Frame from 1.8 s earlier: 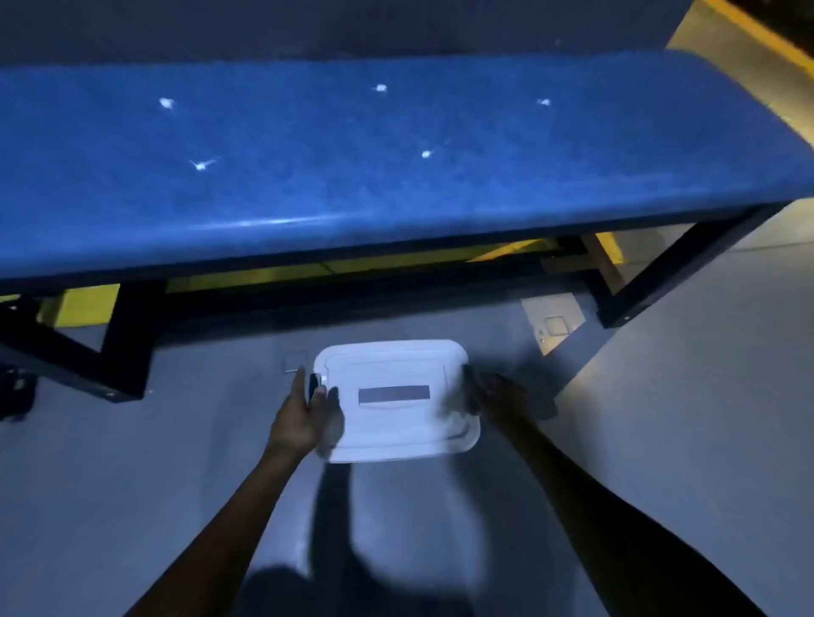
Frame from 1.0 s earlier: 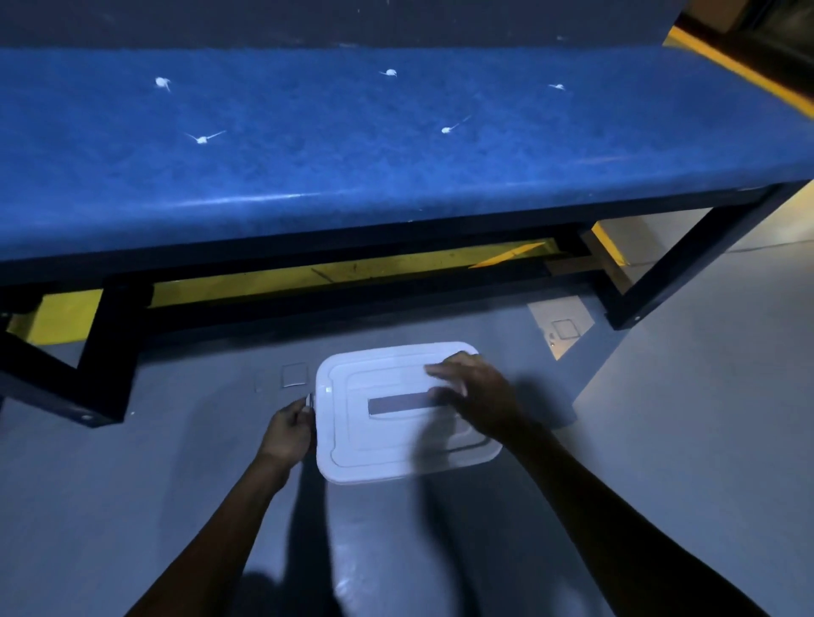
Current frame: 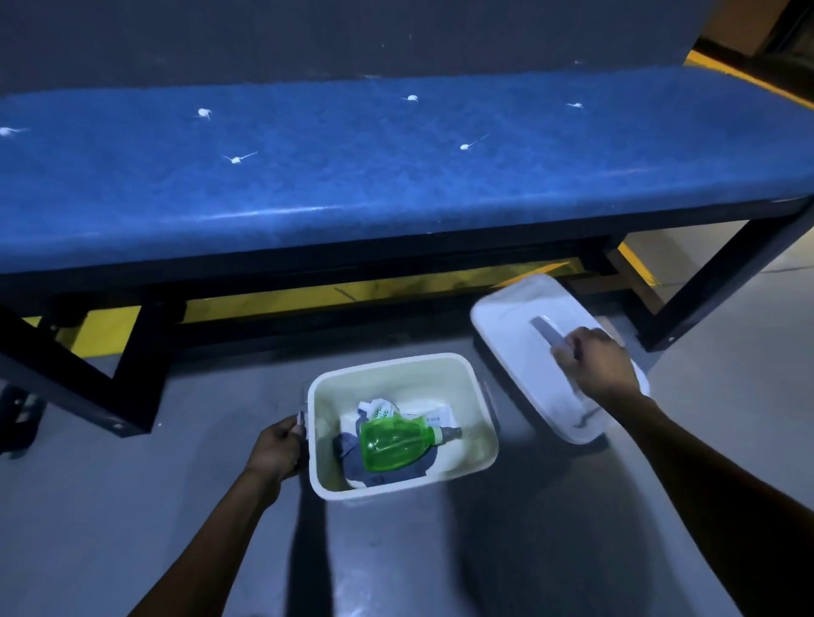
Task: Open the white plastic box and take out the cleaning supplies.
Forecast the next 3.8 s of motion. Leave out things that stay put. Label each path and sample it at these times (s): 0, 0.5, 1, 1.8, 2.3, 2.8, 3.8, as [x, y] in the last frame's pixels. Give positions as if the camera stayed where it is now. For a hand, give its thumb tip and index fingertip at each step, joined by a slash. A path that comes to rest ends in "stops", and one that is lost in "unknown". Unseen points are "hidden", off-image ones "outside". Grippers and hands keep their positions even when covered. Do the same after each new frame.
white plastic lid with grey handle: [557, 356] [542, 420] stops
green spray bottle: [399, 441] [399, 441] [391, 438] [196, 408] [194, 462] [200, 444] [200, 444]
white and green tube: [379, 410] [379, 410] [379, 410] [379, 410] [398, 413] [379, 406] [272, 459]
blue-purple cloth: [382, 466] [382, 466] [382, 466] [382, 466] [382, 466] [382, 466] [364, 438]
left hand: [304, 422]/[321, 430] [297, 413]/[317, 413] [296, 380]/[305, 357] [215, 434]/[195, 393] [197, 501]/[164, 453] [160, 407]/[181, 398] [276, 447]/[268, 436]
right hand: [557, 345]/[572, 358] [535, 400]/[551, 427] [423, 461]/[414, 416] [391, 409]/[398, 376] [417, 435]/[420, 410] [394, 430]/[398, 430] [375, 456]/[394, 407]

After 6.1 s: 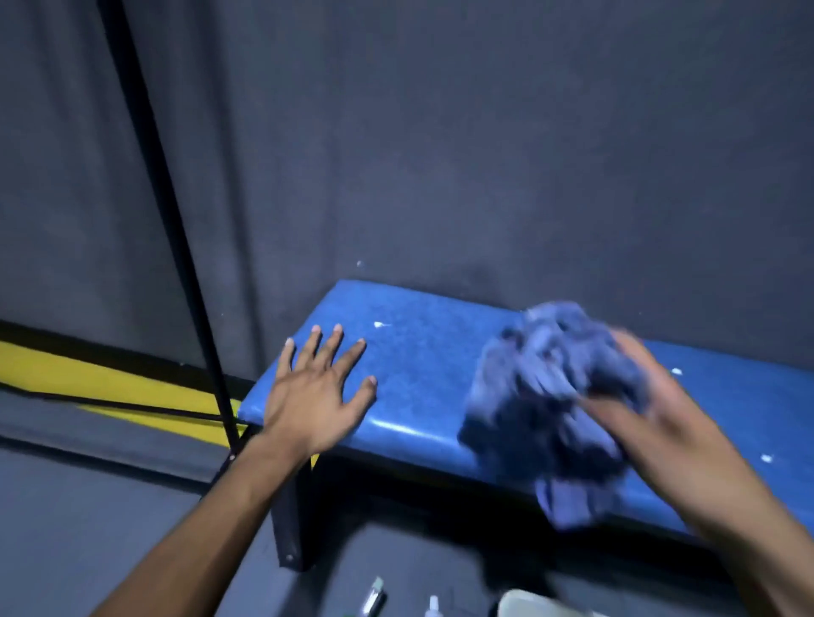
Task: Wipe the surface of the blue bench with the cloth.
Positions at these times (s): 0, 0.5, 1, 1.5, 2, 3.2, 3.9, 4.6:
blue-purple cloth: [553, 405] [359, 311] [372, 324] [538, 385] [575, 363] [432, 347] [389, 319] [465, 364]
left hand: [370, 378]/[360, 337] [361, 379]/[351, 351] [359, 383]/[346, 362] [362, 380]/[350, 343] [362, 380]/[355, 345] [360, 380]/[352, 344] [360, 380]/[351, 348] [363, 382]/[352, 353]
right hand: [513, 325]/[519, 293] [353, 328]/[362, 295] [389, 335]/[381, 300] [568, 410]/[538, 366] [593, 395]/[575, 355] [404, 342]/[416, 332] [382, 328]/[377, 308] [481, 376]/[471, 352]

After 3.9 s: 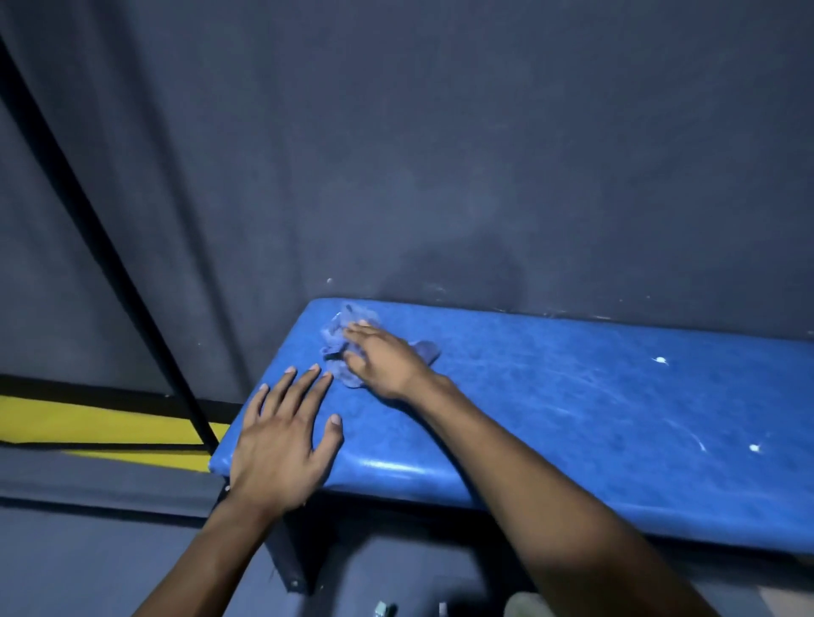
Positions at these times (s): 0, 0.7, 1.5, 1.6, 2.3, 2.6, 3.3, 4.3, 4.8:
blue-purple cloth: [359, 345] [438, 388] [668, 352] [649, 341] [598, 366] [693, 376] [652, 373] [610, 419] [530, 366]
left hand: [332, 417]/[322, 381] [335, 419]/[324, 385] [597, 425]/[576, 371] [597, 423]/[572, 369] [583, 417]/[561, 367] [578, 413]/[561, 367] [567, 410]/[550, 367] [557, 404]/[541, 364] [522, 374]/[507, 340]
right hand: [352, 355]/[347, 332] [457, 398]/[446, 371] [644, 352]/[645, 353] [636, 347]/[624, 349] [598, 392]/[590, 375] [682, 378]/[677, 364] [641, 398]/[631, 383] [618, 446]/[601, 419] [521, 385]/[510, 369]

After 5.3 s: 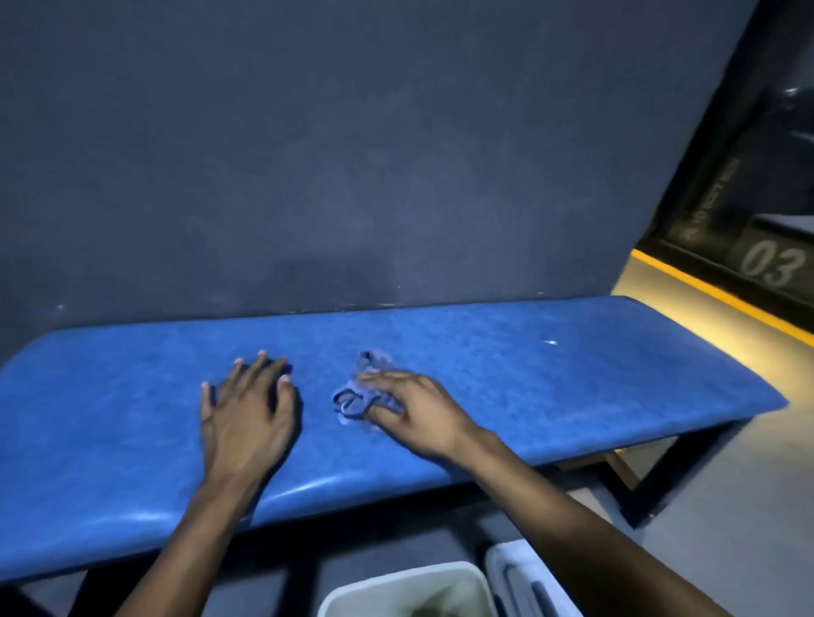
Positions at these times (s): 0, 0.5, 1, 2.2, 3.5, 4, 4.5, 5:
blue-purple cloth: [364, 392] [631, 328] [578, 368] [542, 361] [314, 329] [384, 398] [335, 404] [367, 331]
left hand: [287, 382]/[286, 365] [398, 389]/[372, 353] [414, 382]/[395, 344] [395, 377]/[393, 352] [257, 410]/[252, 369] stops
right hand: [379, 411]/[370, 390] [614, 335]/[608, 350] [556, 383]/[544, 364] [526, 366]/[516, 349] [330, 335]/[324, 326] [412, 392]/[403, 374] [366, 409]/[357, 385] [366, 348]/[364, 338]

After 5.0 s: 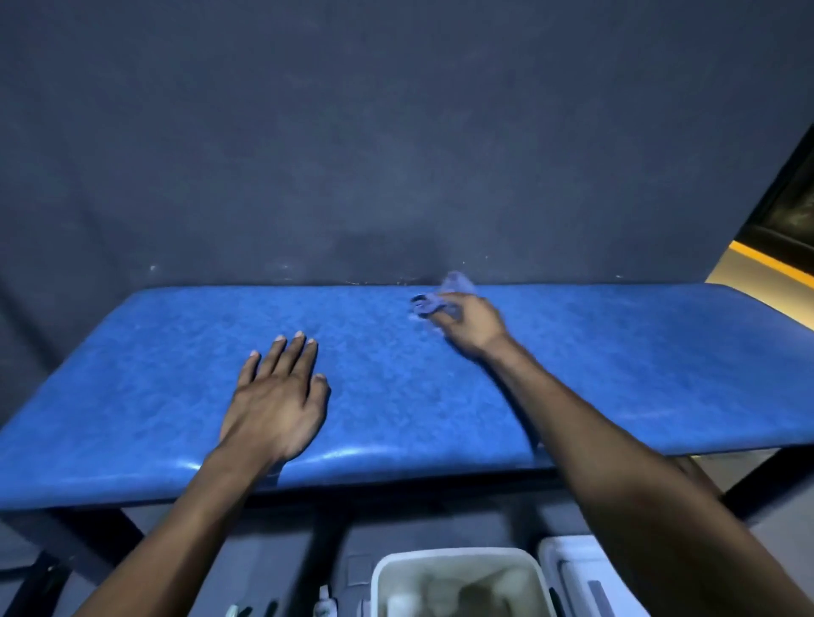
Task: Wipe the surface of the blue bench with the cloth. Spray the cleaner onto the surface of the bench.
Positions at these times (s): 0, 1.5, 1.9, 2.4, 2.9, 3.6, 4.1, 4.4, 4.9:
green spray bottle: [235, 611] [235, 611] outside outside [545, 403] [602, 400] [680, 399] [595, 394] [459, 380]
blue-purple cloth: [440, 300] outside outside stops
left hand: [318, 374]/[310, 336] outside outside/[149, 600] outside/[13, 563] [266, 392]/[267, 358] [260, 390]/[262, 353] stops
right hand: [426, 323]/[423, 313] outside outside/[245, 594] outside [412, 323]/[447, 367] [504, 342]/[525, 363] [563, 341]/[592, 369] [473, 340]/[502, 368] [341, 320]/[374, 355]

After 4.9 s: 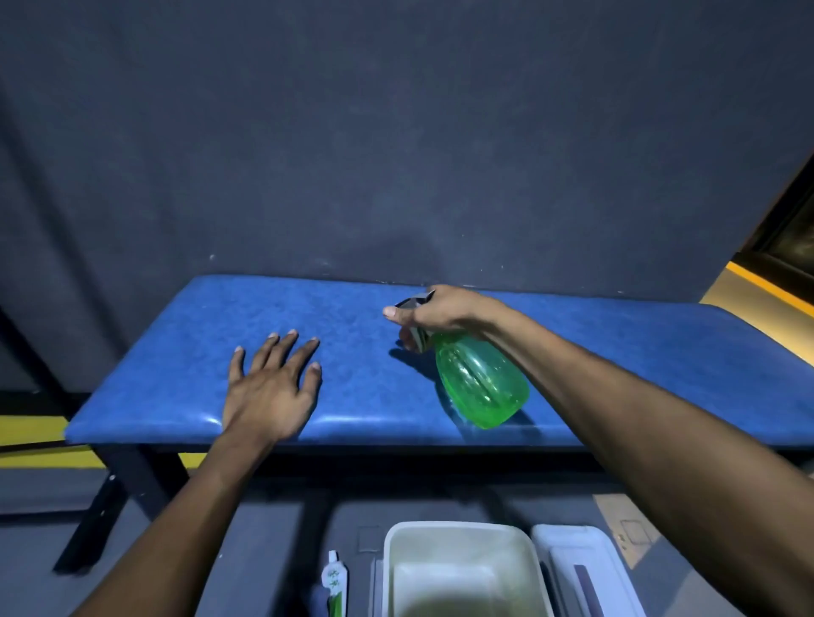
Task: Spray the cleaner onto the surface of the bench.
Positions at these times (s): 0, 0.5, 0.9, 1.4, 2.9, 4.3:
green spray bottle: [474, 371] [594, 374] [609, 383] [468, 399] [472, 402] outside
left hand: [312, 364]/[309, 336] [312, 365]/[309, 338] [312, 364]/[310, 337] [311, 364]/[309, 337] [309, 364]/[309, 337] [148, 564]/[153, 529]
right hand: [385, 311]/[409, 342] [514, 309]/[533, 336] [511, 319]/[528, 340] [377, 347]/[395, 365] [382, 338]/[396, 360] [241, 575]/[244, 562]

